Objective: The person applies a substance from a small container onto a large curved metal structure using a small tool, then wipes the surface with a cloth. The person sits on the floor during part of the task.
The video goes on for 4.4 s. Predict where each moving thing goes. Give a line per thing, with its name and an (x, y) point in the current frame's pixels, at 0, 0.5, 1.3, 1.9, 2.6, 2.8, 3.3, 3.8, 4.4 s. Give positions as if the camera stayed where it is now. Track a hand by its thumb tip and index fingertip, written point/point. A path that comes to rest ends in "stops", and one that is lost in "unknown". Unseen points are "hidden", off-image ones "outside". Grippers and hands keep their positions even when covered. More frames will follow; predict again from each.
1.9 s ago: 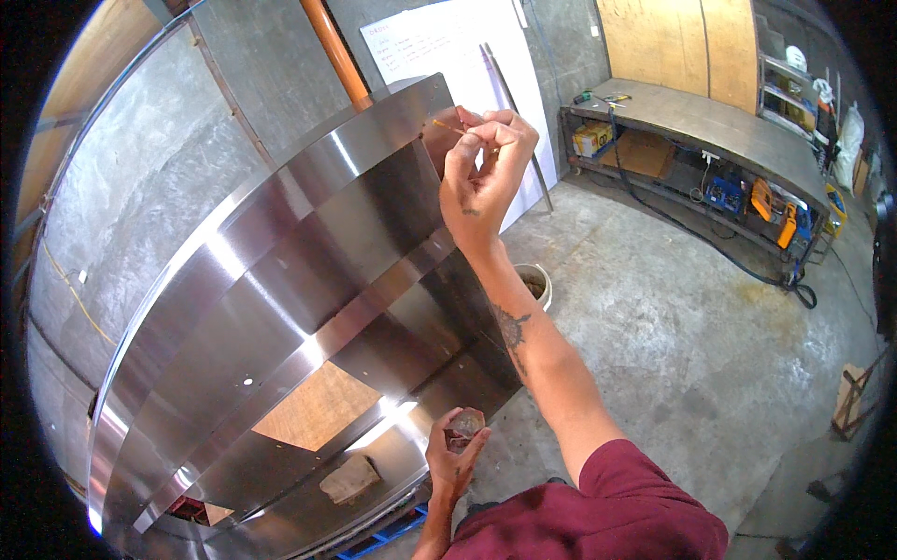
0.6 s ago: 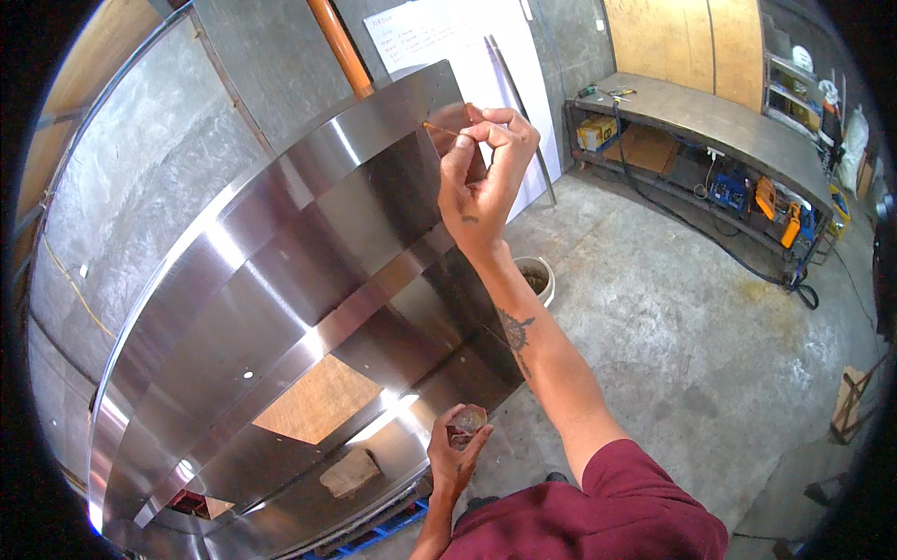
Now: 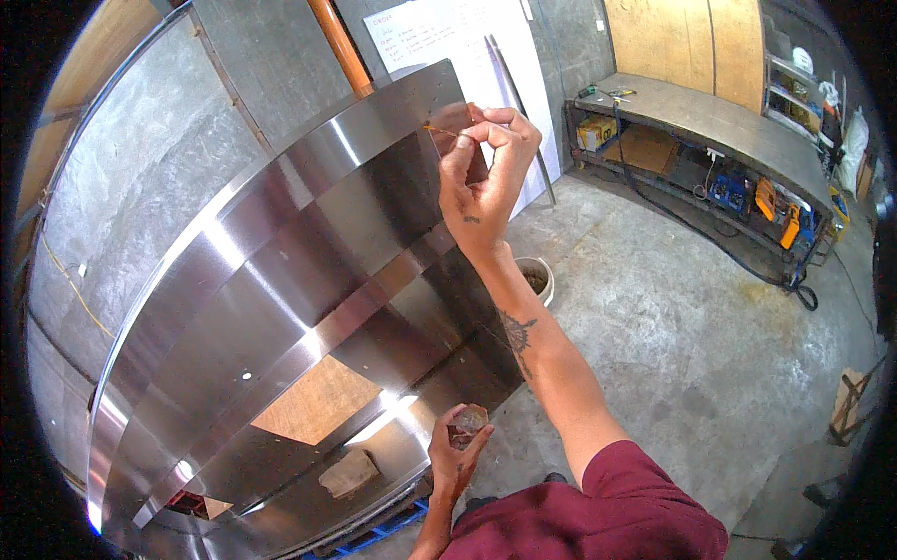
small clear plastic cup: (467, 424) (469, 423) (472, 421) (470, 420) (465, 427) (457, 424) (436, 426) (433, 424) (431, 421)
thin orange applicator brush: (446, 130) (445, 131) (447, 128) (446, 133) (465, 145) (463, 138) (453, 127) (454, 140) (456, 156)
left hand: (489, 429)/(461, 410) (491, 428)/(462, 408) (494, 425)/(466, 405) (493, 425)/(464, 405) (486, 432)/(459, 409) (477, 431)/(452, 405) (454, 440)/(437, 409) (448, 438)/(432, 407) (447, 434)/(430, 403)
right hand: (455, 142)/(470, 130) (458, 142)/(471, 131) (459, 139)/(474, 128) (457, 142)/(471, 130) (475, 156)/(488, 151) (471, 149)/(485, 145) (456, 137)/(469, 135) (462, 130)/(473, 123) (473, 171)/(481, 170)

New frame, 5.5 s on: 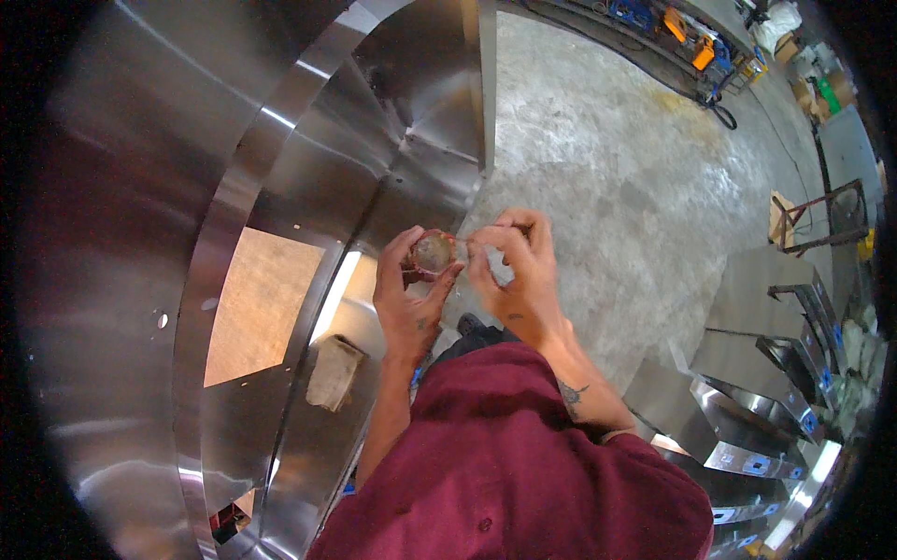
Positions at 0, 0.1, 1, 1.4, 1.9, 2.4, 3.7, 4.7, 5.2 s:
small clear plastic cup: (430, 253) (423, 259) (406, 287) (411, 284) (414, 284) (420, 285) (417, 209) stops
thin orange applicator brush: (461, 241) (465, 231) (483, 190) (484, 191) (483, 192) (481, 193) (478, 189) (478, 188) (482, 195)
left hand: (455, 271)/(418, 231) (450, 272)/(411, 237) (427, 297)/(399, 268) (434, 294)/(404, 264) (436, 294)/(405, 264) (442, 296)/(412, 265) (437, 204)/(402, 206) stops
right hand: (475, 251)/(476, 236) (504, 230)/(512, 221) (495, 189)/(494, 192) (493, 190)/(493, 194) (494, 190)/(492, 193) (491, 191)/(490, 195) (491, 185)/(488, 189) (489, 183)/(486, 188) (486, 192)/(488, 195)

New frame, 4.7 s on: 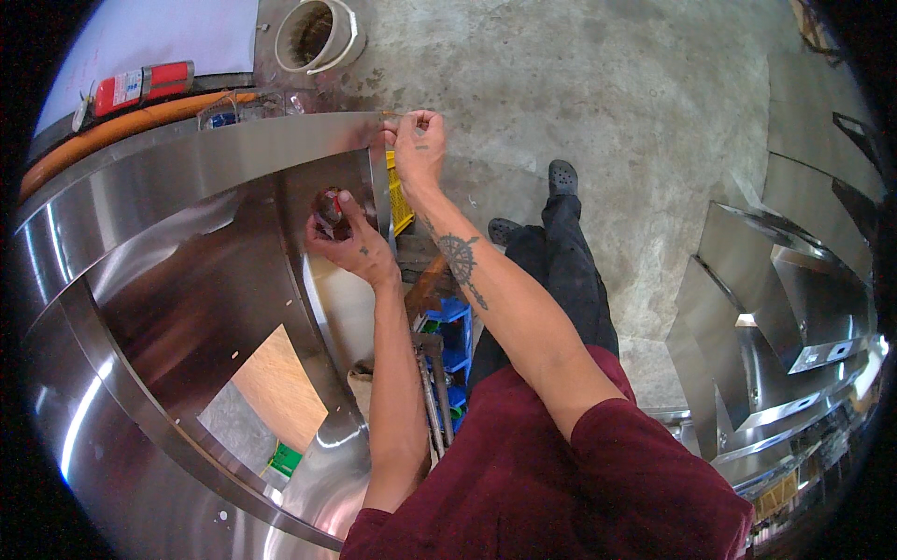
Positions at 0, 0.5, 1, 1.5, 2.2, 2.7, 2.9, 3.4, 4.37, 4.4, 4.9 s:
thin orange applicator brush: (394, 123) (399, 137) (351, 193) (413, 139) (394, 127) (394, 128) (394, 128) (393, 128) (393, 144) stops
left hand: (345, 195)/(317, 214) (352, 191)/(317, 213) (371, 196)/(323, 203) (362, 186)/(323, 202) stops
right hand: (405, 108)/(408, 112) (402, 131)/(411, 130) (358, 206)/(354, 191) (420, 127)/(426, 129) (409, 114)/(409, 119) (408, 117)/(408, 121) (410, 117)/(411, 122) (406, 123)/(407, 127) (403, 134)/(409, 137) stops

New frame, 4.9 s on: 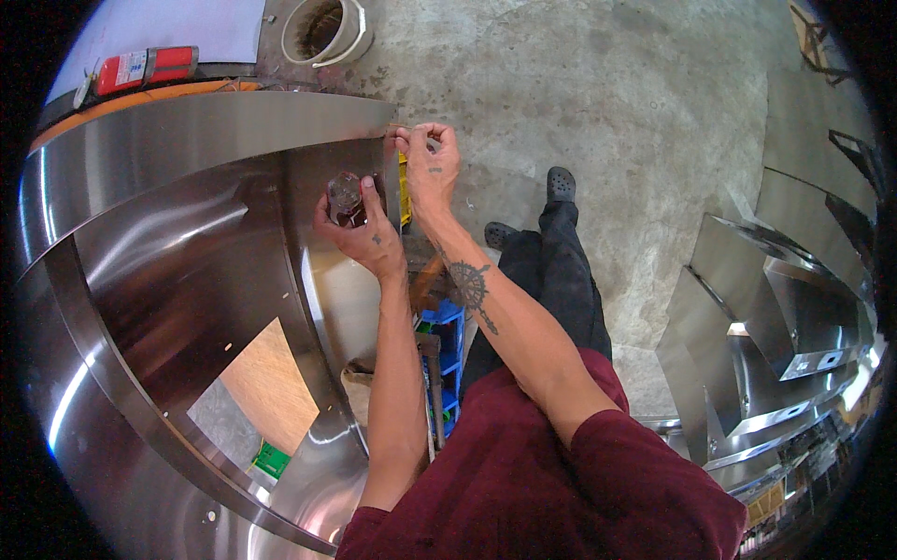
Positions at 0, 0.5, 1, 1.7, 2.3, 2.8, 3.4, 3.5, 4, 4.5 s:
thin orange applicator brush: (405, 132) (405, 130) (404, 130) (404, 134) (403, 135) (404, 144) (359, 181) (357, 183) (407, 137) (401, 138)
right hand: (415, 124)/(419, 128) (420, 124)/(421, 128) (419, 123)/(419, 129) (420, 126)/(420, 130) (416, 130)/(416, 133) (419, 137)/(416, 141) (366, 192)/(365, 177) (365, 192)/(364, 179) (426, 132)/(423, 138) (414, 131)/(417, 137)

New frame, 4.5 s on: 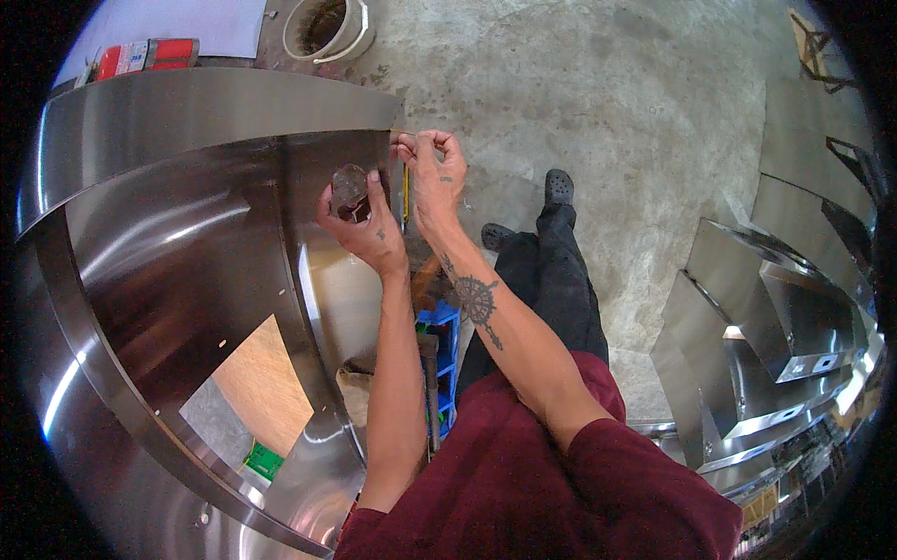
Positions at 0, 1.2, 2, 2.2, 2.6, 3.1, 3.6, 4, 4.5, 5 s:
small clear plastic cup: (350, 192) (349, 192) (359, 212) (384, 253) (413, 341) (454, 453) (457, 472) (417, 477) (429, 519) (449, 535)
thin orange applicator brush: (406, 134) (405, 135) (399, 213) (397, 246) (412, 354) (441, 457) (430, 488) (385, 490) (407, 522) (400, 551)
left hand: (375, 174)/(331, 186) (373, 174)/(328, 185) (385, 196)/(339, 202) (408, 242)/(354, 240) (443, 320)/(383, 348) (464, 440)/(433, 461) (469, 469)/(447, 472) (420, 475)/(407, 477) (425, 518)/(426, 519) (445, 534)/(447, 536)
right hand: (420, 128)/(422, 134) (417, 130)/(420, 135) (422, 188)/(431, 179) (410, 252)/(412, 235) (434, 345)/(414, 348) (451, 455)/(440, 453) (435, 488)/(436, 485) (384, 489)/(382, 487) (401, 521)/(398, 521) (399, 551)/(397, 552)

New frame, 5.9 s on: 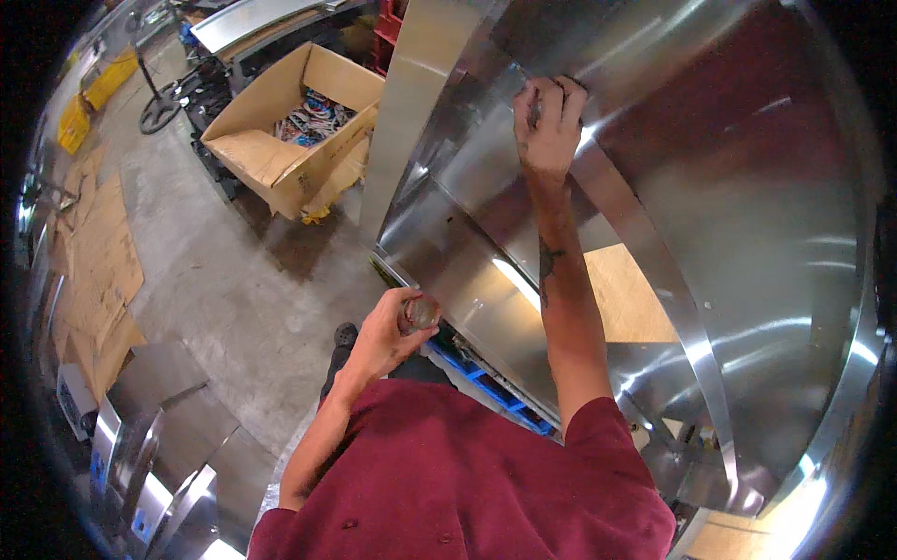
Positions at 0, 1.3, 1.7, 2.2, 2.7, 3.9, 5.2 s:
small clear plastic cup: (419, 314) (421, 302) (425, 301) (429, 307) (432, 311) (432, 318) (527, 342)
thin orange applicator brush: (523, 78) (526, 72) (547, 102) (598, 154) (640, 206) (688, 315) (600, 362)
left hand: (432, 331)/(417, 295) (433, 322)/(424, 283) (436, 320)/(428, 286) (436, 328)/(431, 290) (438, 331)/(434, 295) (438, 341)/(438, 303) (524, 360)/(535, 325)
right hand: (526, 89)/(536, 81) (524, 89)/(532, 79) (542, 123)/(556, 112) (638, 239)/(654, 242) (632, 219)/(646, 219) (692, 330)/(689, 331) (596, 370)/(607, 371)

